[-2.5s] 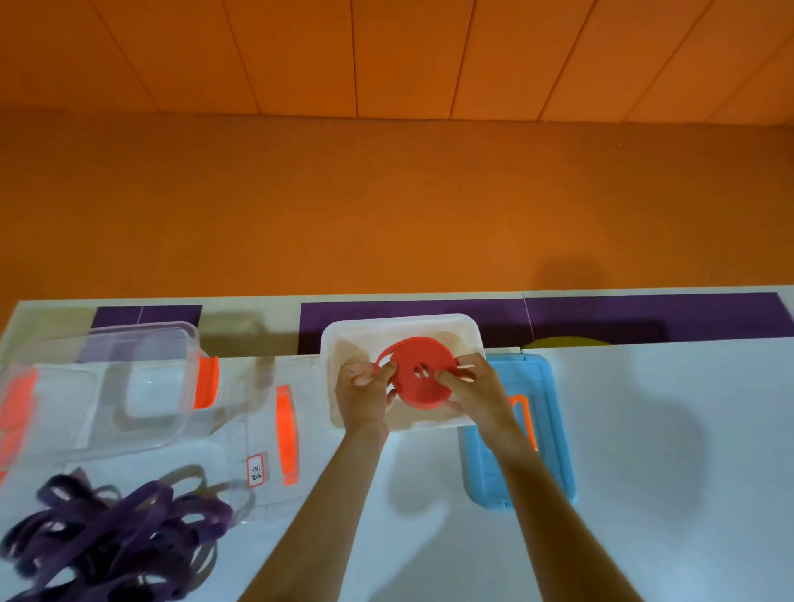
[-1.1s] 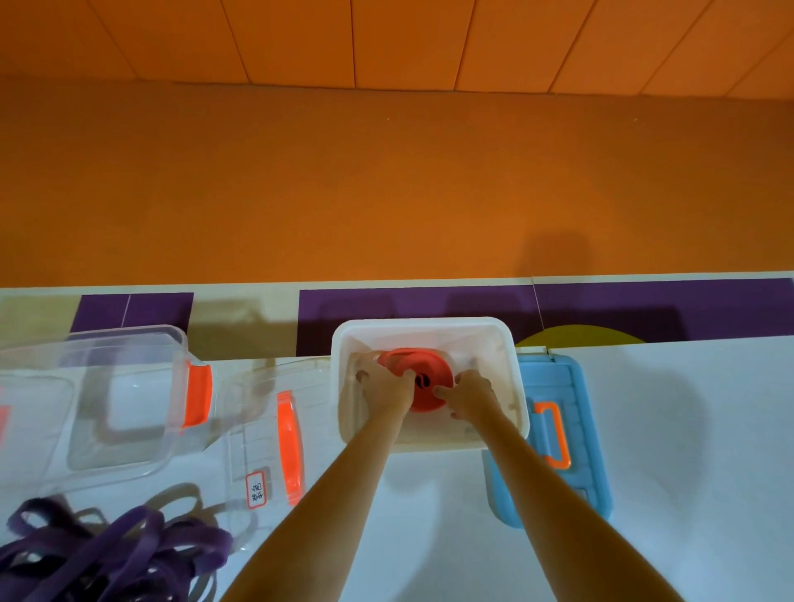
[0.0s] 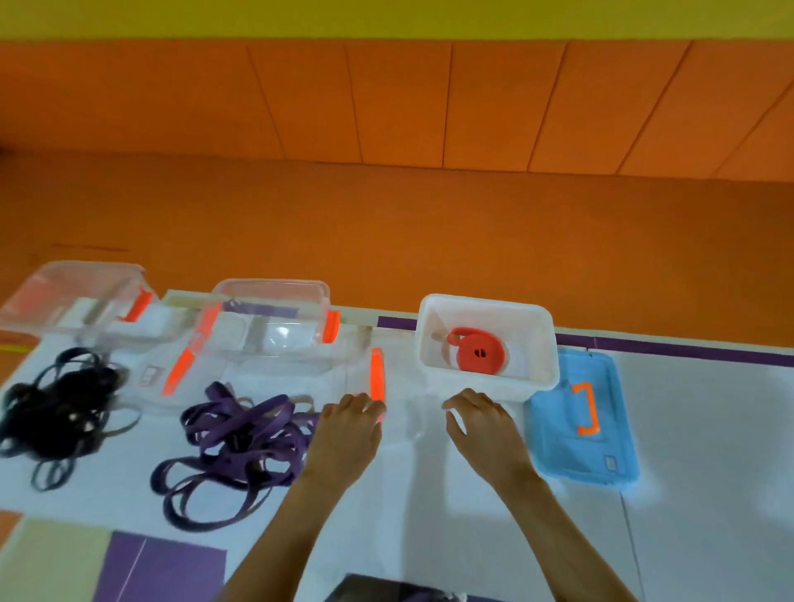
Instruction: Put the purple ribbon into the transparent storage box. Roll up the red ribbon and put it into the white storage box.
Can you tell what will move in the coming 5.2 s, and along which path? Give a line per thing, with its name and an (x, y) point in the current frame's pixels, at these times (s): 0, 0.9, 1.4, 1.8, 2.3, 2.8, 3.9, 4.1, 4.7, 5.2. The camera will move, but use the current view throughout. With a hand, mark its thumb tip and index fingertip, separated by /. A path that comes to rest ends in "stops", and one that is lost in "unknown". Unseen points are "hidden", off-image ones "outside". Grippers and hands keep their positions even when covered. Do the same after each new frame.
purple ribbon: (242, 447) (266, 450) (248, 452) (242, 448) (209, 436) (206, 454) (205, 412) (214, 404) (177, 385) (215, 401)
left hand: (373, 416)/(381, 406) (213, 436)/(219, 418) (161, 422)/(161, 411) (145, 397)/(148, 384) (165, 378)/(160, 348) (180, 404)/(178, 371) (119, 362)/(146, 330) (168, 420)/(187, 393) (111, 346)/(115, 336) (154, 413)/(158, 396)
right hand: (453, 409)/(444, 402) (313, 436)/(305, 437) (283, 416)/(289, 392) (271, 424)/(296, 399) (163, 358)/(191, 335) (153, 373)/(158, 372) (145, 357)/(146, 359) (135, 347)/(133, 346) (108, 323)/(119, 321) (161, 345)/(155, 339)

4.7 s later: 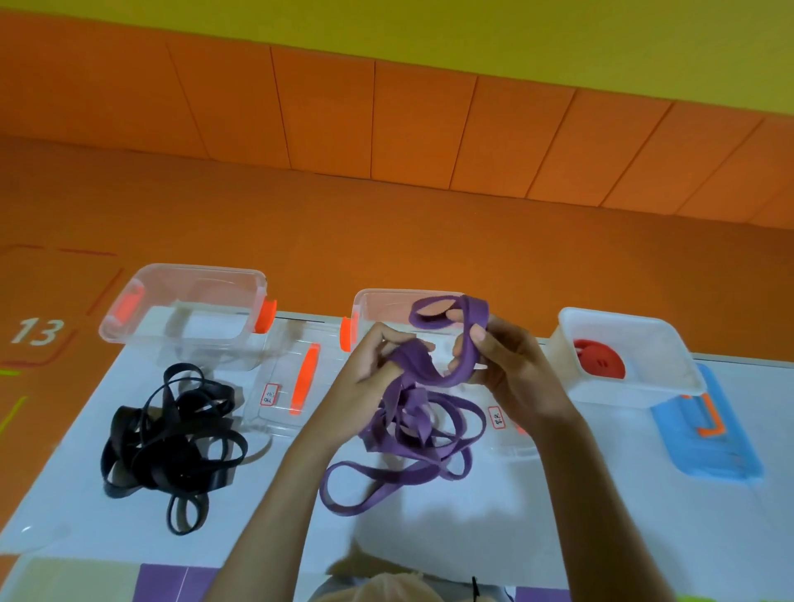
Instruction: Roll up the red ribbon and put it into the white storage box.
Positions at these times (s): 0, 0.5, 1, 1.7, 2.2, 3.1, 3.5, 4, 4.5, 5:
purple ribbon: (416, 397) (429, 416) (406, 417) (412, 422) (417, 430) (416, 424) (425, 423) (415, 428) (411, 413) (405, 404)
left hand: (402, 355)/(411, 344) (413, 428)/(425, 409) (410, 386)/(412, 377) (414, 382)/(406, 368) (439, 396)/(420, 406) (432, 382)/(421, 374) (439, 382)/(426, 365) (434, 394)/(432, 365) (420, 369)/(413, 349) (411, 361)/(416, 337)
right hand: (467, 328)/(453, 326) (457, 353)/(452, 347) (404, 428)/(409, 435) (446, 350)/(441, 339) (436, 368)/(430, 354) (442, 366)/(444, 366) (451, 373)/(449, 377) (446, 371)/(441, 394) (434, 364)/(421, 364) (432, 365)/(424, 353)

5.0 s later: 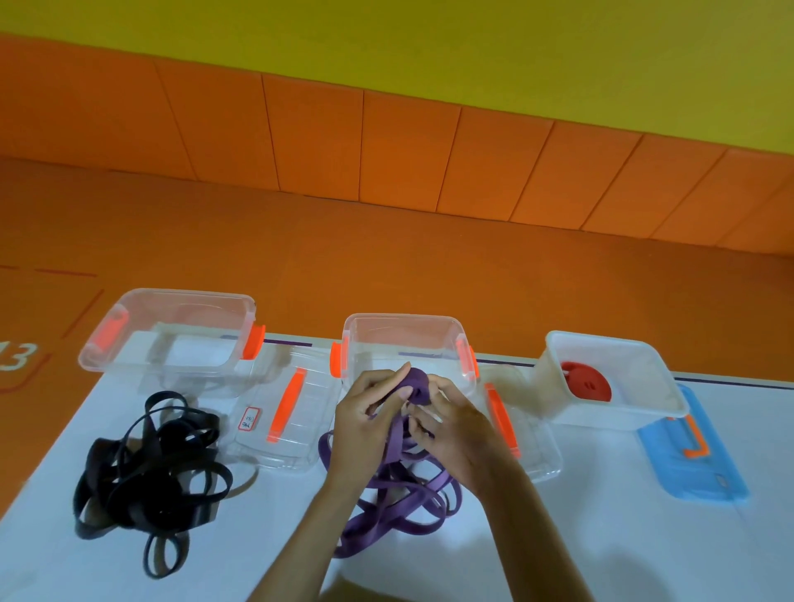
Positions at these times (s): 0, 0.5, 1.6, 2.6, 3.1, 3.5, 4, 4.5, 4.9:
purple ribbon: (397, 434) (405, 433) (438, 376) (426, 376) (417, 380) (417, 386) (407, 377) (427, 353) (434, 322)
left hand: (403, 390)/(408, 367) (414, 399)/(411, 369) (432, 385)/(420, 363) (427, 380)/(423, 353) (420, 383)/(413, 342) (423, 387)/(425, 356) (410, 378)/(408, 349) (418, 363)/(419, 333) (417, 332)/(416, 295)
right hand: (424, 394)/(416, 382) (423, 408)/(424, 392) (459, 380)/(457, 367) (433, 374)/(436, 370) (428, 387)/(433, 370) (417, 388)/(425, 370) (412, 377)/(423, 359) (448, 340)/(449, 333) (465, 316)/(455, 314)

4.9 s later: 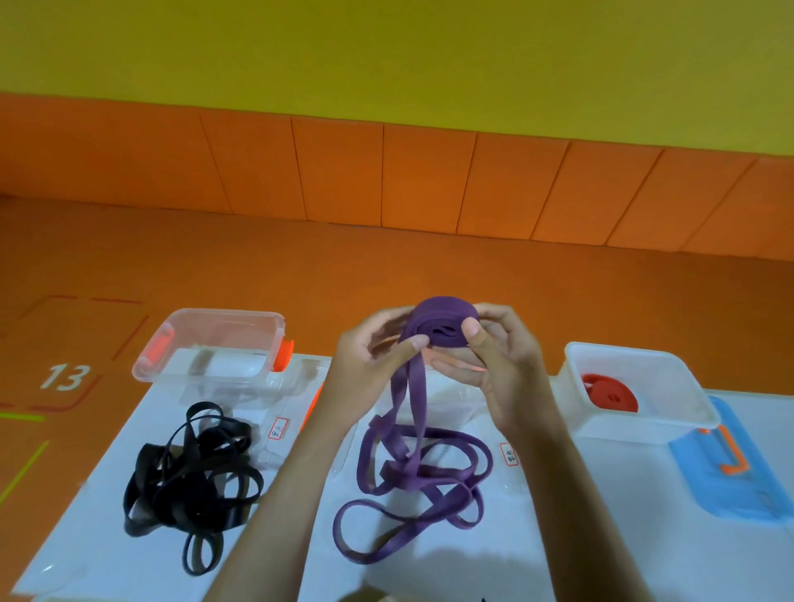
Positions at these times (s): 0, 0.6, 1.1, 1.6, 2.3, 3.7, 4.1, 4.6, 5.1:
purple ribbon: (440, 323) (435, 352) (439, 376) (439, 392) (441, 378) (441, 377) (442, 385) (438, 373) (437, 361)
left hand: (426, 331)/(424, 298) (425, 366)/(418, 336) (428, 382)/(424, 365) (435, 398)/(435, 383) (438, 390)/(433, 369) (432, 396)/(429, 378) (435, 396)/(433, 373) (438, 393)/(429, 372) (439, 366)/(430, 340)
right hand: (467, 316)/(461, 315) (454, 348)/(456, 329) (455, 378)/(454, 368) (449, 390)/(448, 376) (454, 382)/(456, 351) (452, 390)/(460, 374) (461, 391)/(461, 377) (461, 369)/(458, 356) (462, 344)/(453, 329)

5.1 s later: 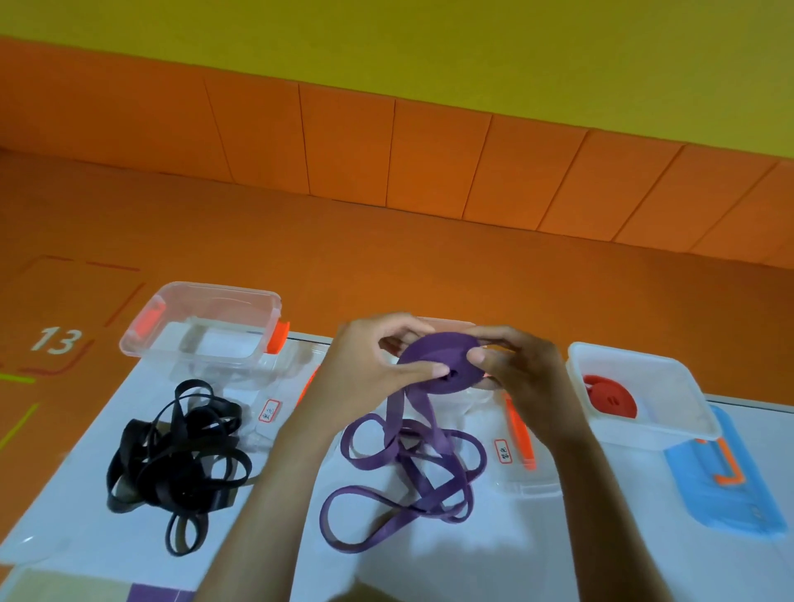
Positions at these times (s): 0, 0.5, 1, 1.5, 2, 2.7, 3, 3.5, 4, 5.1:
purple ribbon: (444, 361) (451, 355) (454, 367) (454, 360) (431, 368) (441, 362) (440, 373) (447, 388) (436, 388) (436, 408)
left hand: (446, 368)/(438, 338) (448, 366)/(451, 334) (447, 379)/(447, 351) (437, 361)/(442, 336) (422, 363)/(424, 346) (433, 375)/(425, 356) (430, 382)/(428, 361) (434, 380)/(439, 361) (420, 387)/(422, 364) (426, 415)/(434, 398)
right hand: (473, 345)/(463, 328) (474, 358)/(476, 328) (474, 360)/(472, 328) (472, 366)/(483, 332) (453, 384)/(458, 355) (466, 364)/(472, 342) (453, 384)/(462, 355) (461, 381)/(462, 367) (463, 384)/(454, 370) (451, 410)/(448, 363)

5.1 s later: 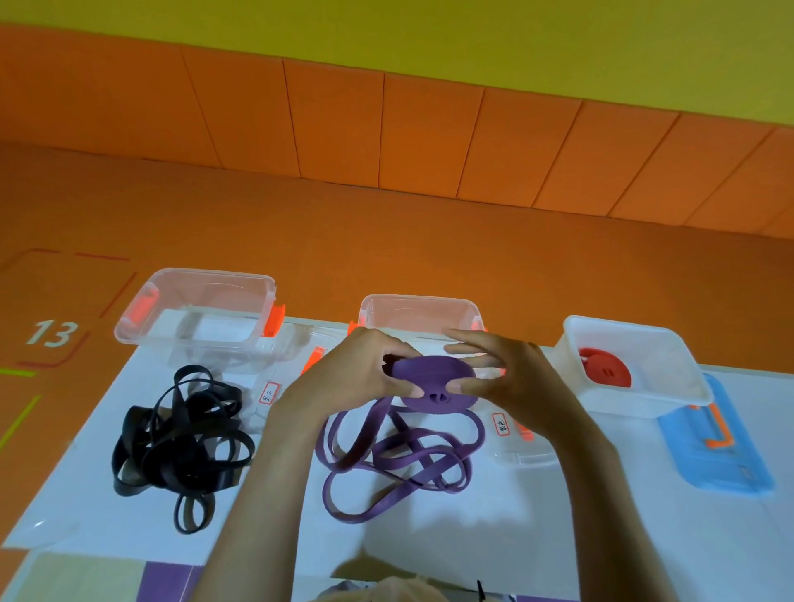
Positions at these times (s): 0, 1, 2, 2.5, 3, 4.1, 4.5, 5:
purple ribbon: (433, 382) (431, 385) (423, 380) (425, 370) (423, 373) (440, 393) (443, 395) (440, 425)
left hand: (423, 389)/(431, 372) (426, 377)/(403, 361) (412, 375)/(412, 345) (421, 366)/(419, 349) (427, 366)/(433, 353) (350, 363)/(357, 360) (349, 354)/(354, 340) (355, 354)/(347, 337)
right hand: (447, 383)/(444, 337) (425, 395)/(433, 346) (424, 382)/(435, 350) (425, 376)/(433, 351) (417, 382)/(418, 364) (442, 394)/(446, 377) (446, 394)/(447, 378) (439, 425)/(438, 405)

